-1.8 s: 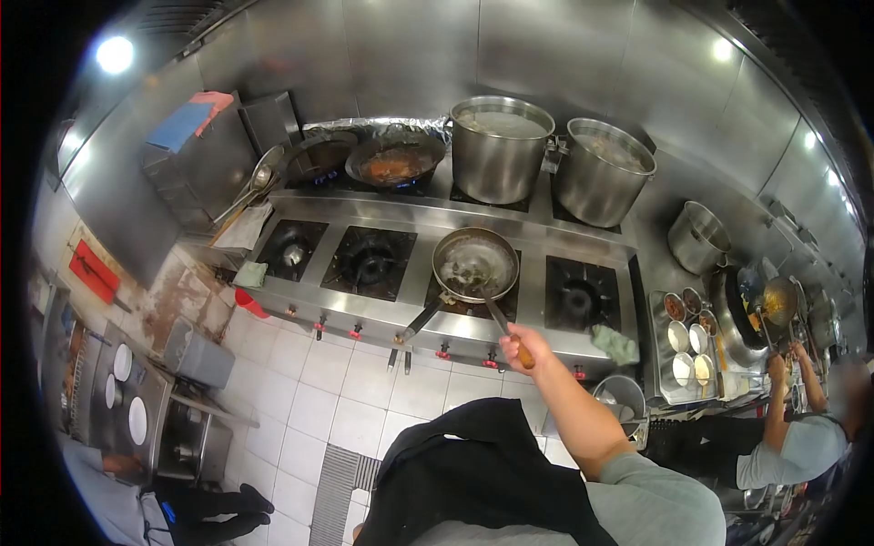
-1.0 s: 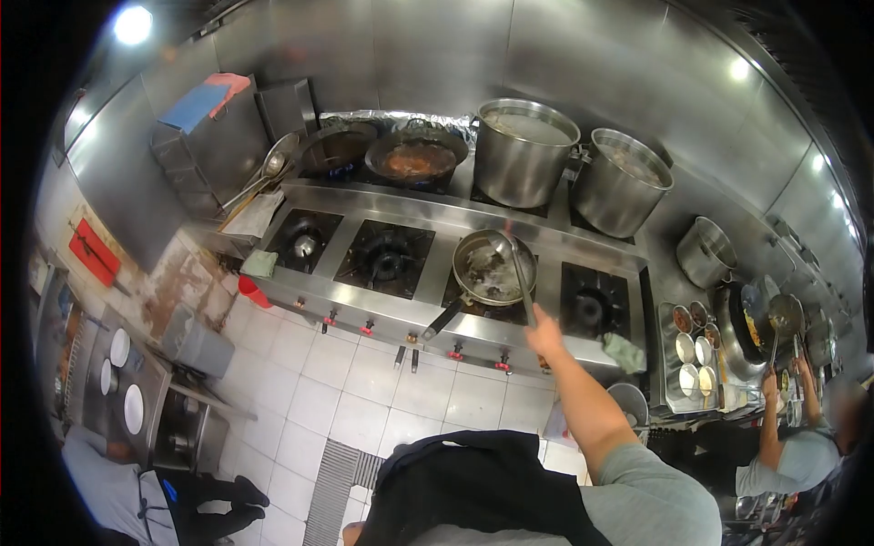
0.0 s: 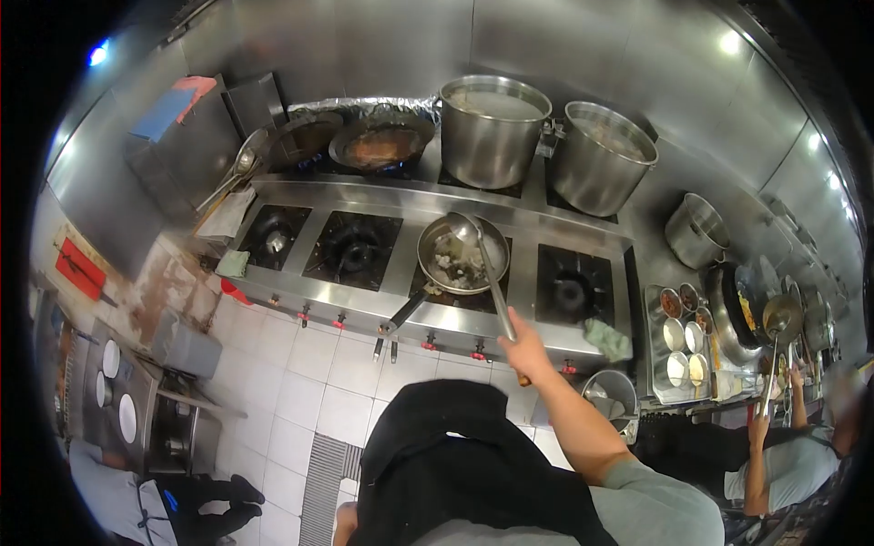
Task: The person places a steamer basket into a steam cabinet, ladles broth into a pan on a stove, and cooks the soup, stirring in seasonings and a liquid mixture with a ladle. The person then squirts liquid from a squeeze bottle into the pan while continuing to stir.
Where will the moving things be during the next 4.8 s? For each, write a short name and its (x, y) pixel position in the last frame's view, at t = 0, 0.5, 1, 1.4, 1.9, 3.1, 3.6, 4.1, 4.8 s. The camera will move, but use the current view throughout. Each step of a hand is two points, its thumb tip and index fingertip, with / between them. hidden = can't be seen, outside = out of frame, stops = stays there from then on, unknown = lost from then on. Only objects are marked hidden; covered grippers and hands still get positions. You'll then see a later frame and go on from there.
long steel ladle with wooden handle: (493, 283) (470, 300) (466, 294) (457, 299) (464, 267) (488, 261) (485, 292) (510, 268) (475, 288)
left hand: (364, 503)/(363, 500) (349, 482)/(350, 479) (327, 377)/(323, 373) (335, 404)/(335, 402) (328, 407)/(327, 401) (334, 422)/(334, 424) (360, 423)/(359, 432) (368, 448)/(366, 449) (344, 405)/(340, 410)
right hand: (503, 336)/(513, 306) (479, 365)/(493, 337) (468, 360)/(486, 335) (470, 330)/(467, 327) (457, 321)/(474, 302) (500, 315)/(509, 287) (514, 310)/(504, 312) (526, 310)/(523, 293) (498, 311)/(497, 317)

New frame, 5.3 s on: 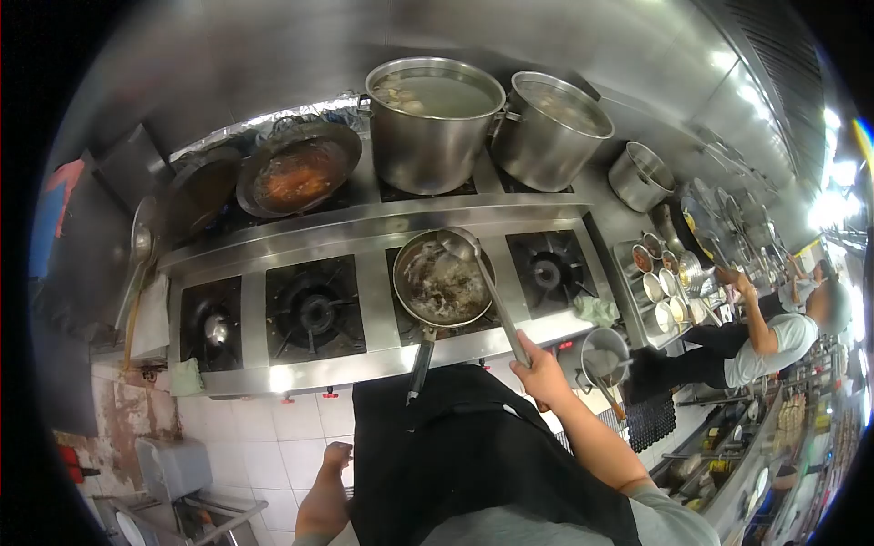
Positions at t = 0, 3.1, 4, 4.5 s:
long steel ladle with wooden handle: (500, 306) outside outside outside
right hand: (514, 361)/(521, 331) outside outside outside

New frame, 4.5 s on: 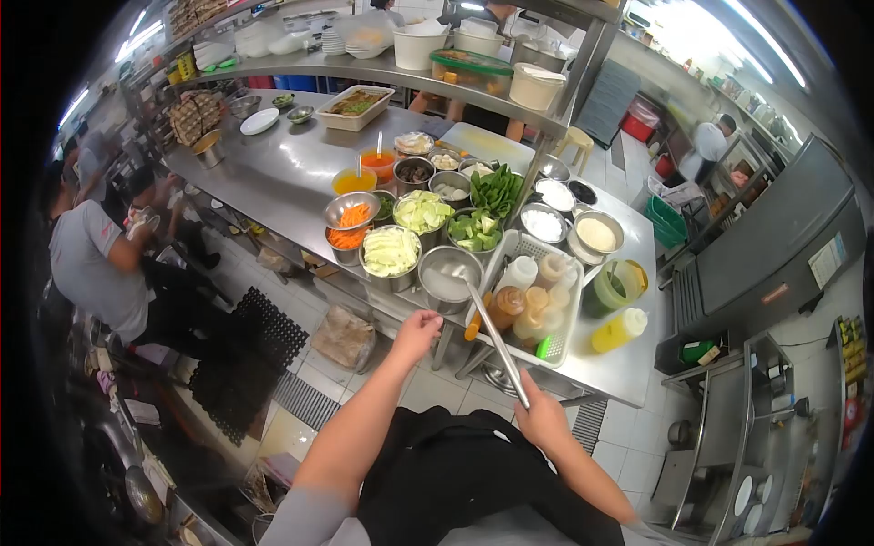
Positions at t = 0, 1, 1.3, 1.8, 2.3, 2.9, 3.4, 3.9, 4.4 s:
left hand: (439, 316)/(437, 316) (432, 290)/(428, 302) (427, 287)/(424, 299) (429, 292)/(429, 299) (433, 290)/(429, 300) (425, 281)/(423, 290) (429, 285)/(428, 295) (424, 284)/(423, 293) (432, 291)/(426, 296)
right hand: (518, 404)/(527, 367) (499, 409)/(512, 377) (503, 413)/(515, 380) (502, 407)/(515, 373) (504, 411)/(515, 375) (500, 411)/(512, 373) (493, 408)/(507, 378) (495, 410)/(508, 377) (498, 409)/(512, 373)

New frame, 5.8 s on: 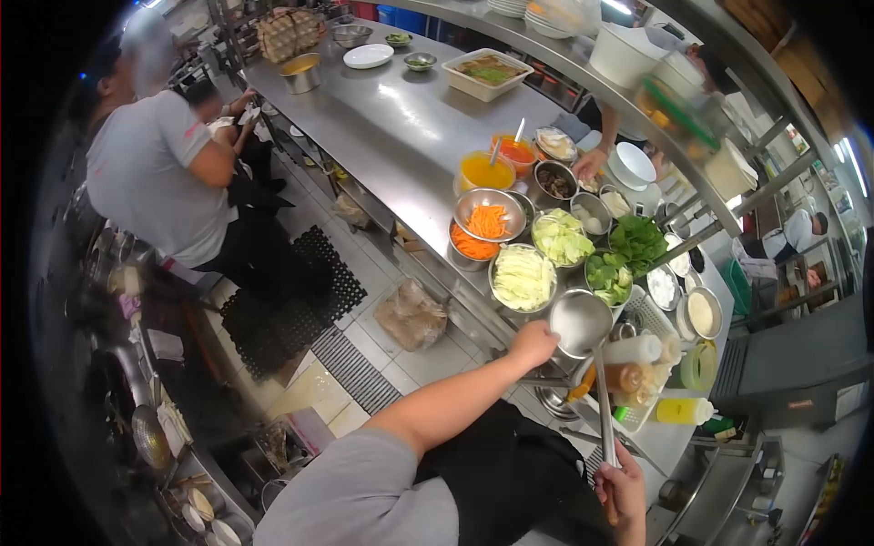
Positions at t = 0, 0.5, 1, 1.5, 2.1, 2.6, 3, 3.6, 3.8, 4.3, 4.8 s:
long steel ladle with wooden handle: (602, 396) (606, 417) (522, 500) outside outside outside outside outside outside outside outside
steel bowl of white slurry: (579, 324) (557, 350) (438, 443) outside outside outside outside outside outside outside outside
left hand: (557, 333)/(548, 336) (528, 361)/(526, 361) (425, 464)/(429, 467) outside outside outside outside outside outside outside outside
right hand: (604, 467)/(609, 435) (612, 498)/(621, 462) (579, 532)/(560, 504) outside outside outside outside outside outside outside outside

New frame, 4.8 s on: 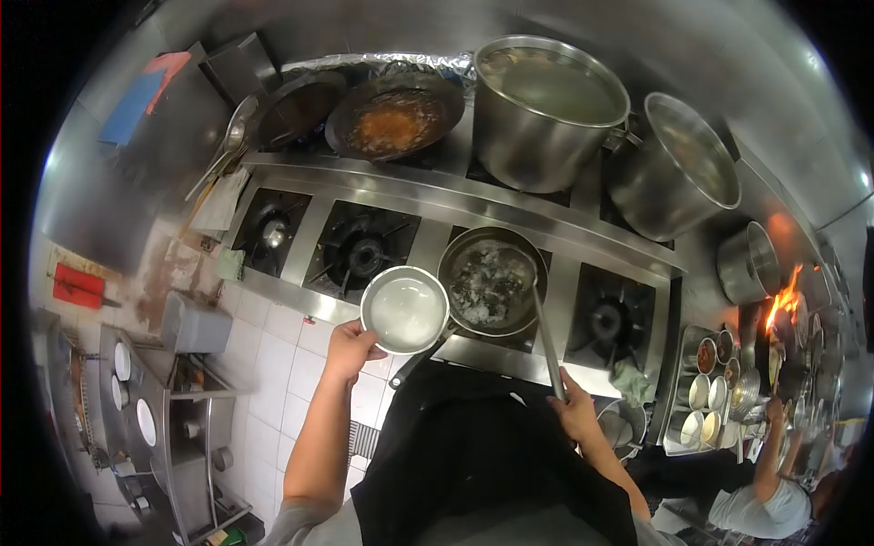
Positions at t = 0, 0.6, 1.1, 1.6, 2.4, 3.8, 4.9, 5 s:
long steel ladle with wooden handle: (545, 334) (524, 326) (539, 332) (533, 335) (531, 353) (547, 322) (546, 316) (551, 315)
steel bowl of white slurry: (404, 310) (396, 303) (431, 266) (458, 244) (475, 227) (480, 223) (458, 221) (436, 234)
left hand: (379, 329)/(381, 331) (374, 326)/(378, 325) (406, 289)/(412, 280) (434, 266)/(438, 265) (449, 252)/(439, 264) (454, 250)/(443, 261) (444, 247)/(445, 246) (422, 259)/(424, 256)
right hand: (554, 392)/(565, 360) (541, 386)/(537, 362) (552, 393)/(564, 362) (553, 393)/(547, 370) (560, 393)/(548, 384) (552, 395)/(561, 364) (552, 392)/(564, 362) (560, 392)/(575, 359)

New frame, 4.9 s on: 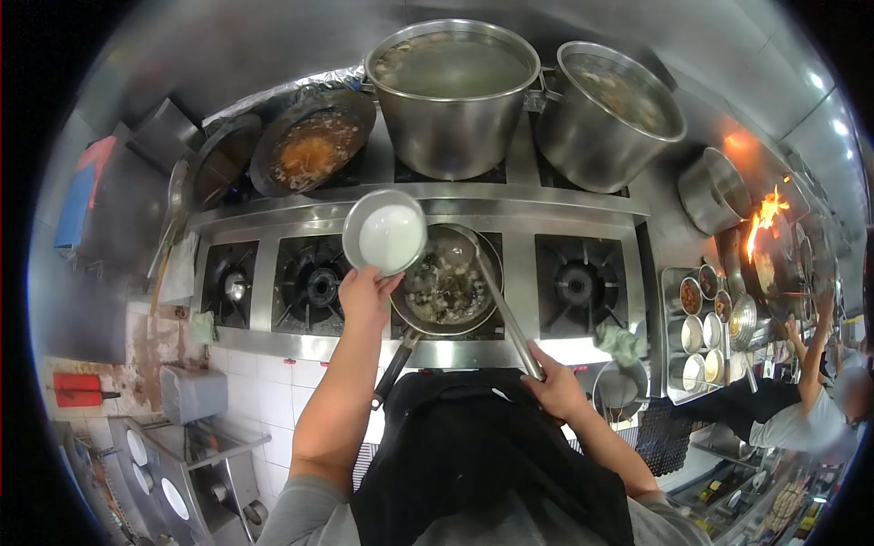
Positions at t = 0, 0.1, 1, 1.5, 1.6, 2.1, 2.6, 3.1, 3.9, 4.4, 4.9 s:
long steel ladle with wooden handle: (501, 303) (506, 301) (490, 316) (496, 328) (481, 336) (479, 316) (491, 302) (466, 355) (480, 349) (474, 335) (489, 331)
steel bowl of white slurry: (385, 233) (369, 251) (308, 368) (301, 358) (302, 354) (302, 347) (300, 344) (307, 343) (358, 257) (388, 224) (402, 213)
left hand: (377, 263)/(379, 262) (361, 280)/(364, 276) (307, 395)/(310, 393) (300, 384)/(304, 383) (301, 382)/(304, 382) (299, 375)/(301, 376) (296, 370)/(299, 370) (300, 367)/(304, 368) (340, 284)/(337, 295) (366, 253)/(358, 264) (376, 245)/(365, 257)
right hand: (526, 379)/(532, 345) (535, 377)/(542, 339) (520, 377)/(521, 344) (522, 391)/(527, 360) (519, 390)/(518, 360) (506, 387)/(509, 358) (507, 379)/(518, 347) (501, 401)/(491, 385) (505, 411)/(511, 381) (497, 398)/(503, 369) (505, 396)/(509, 368)

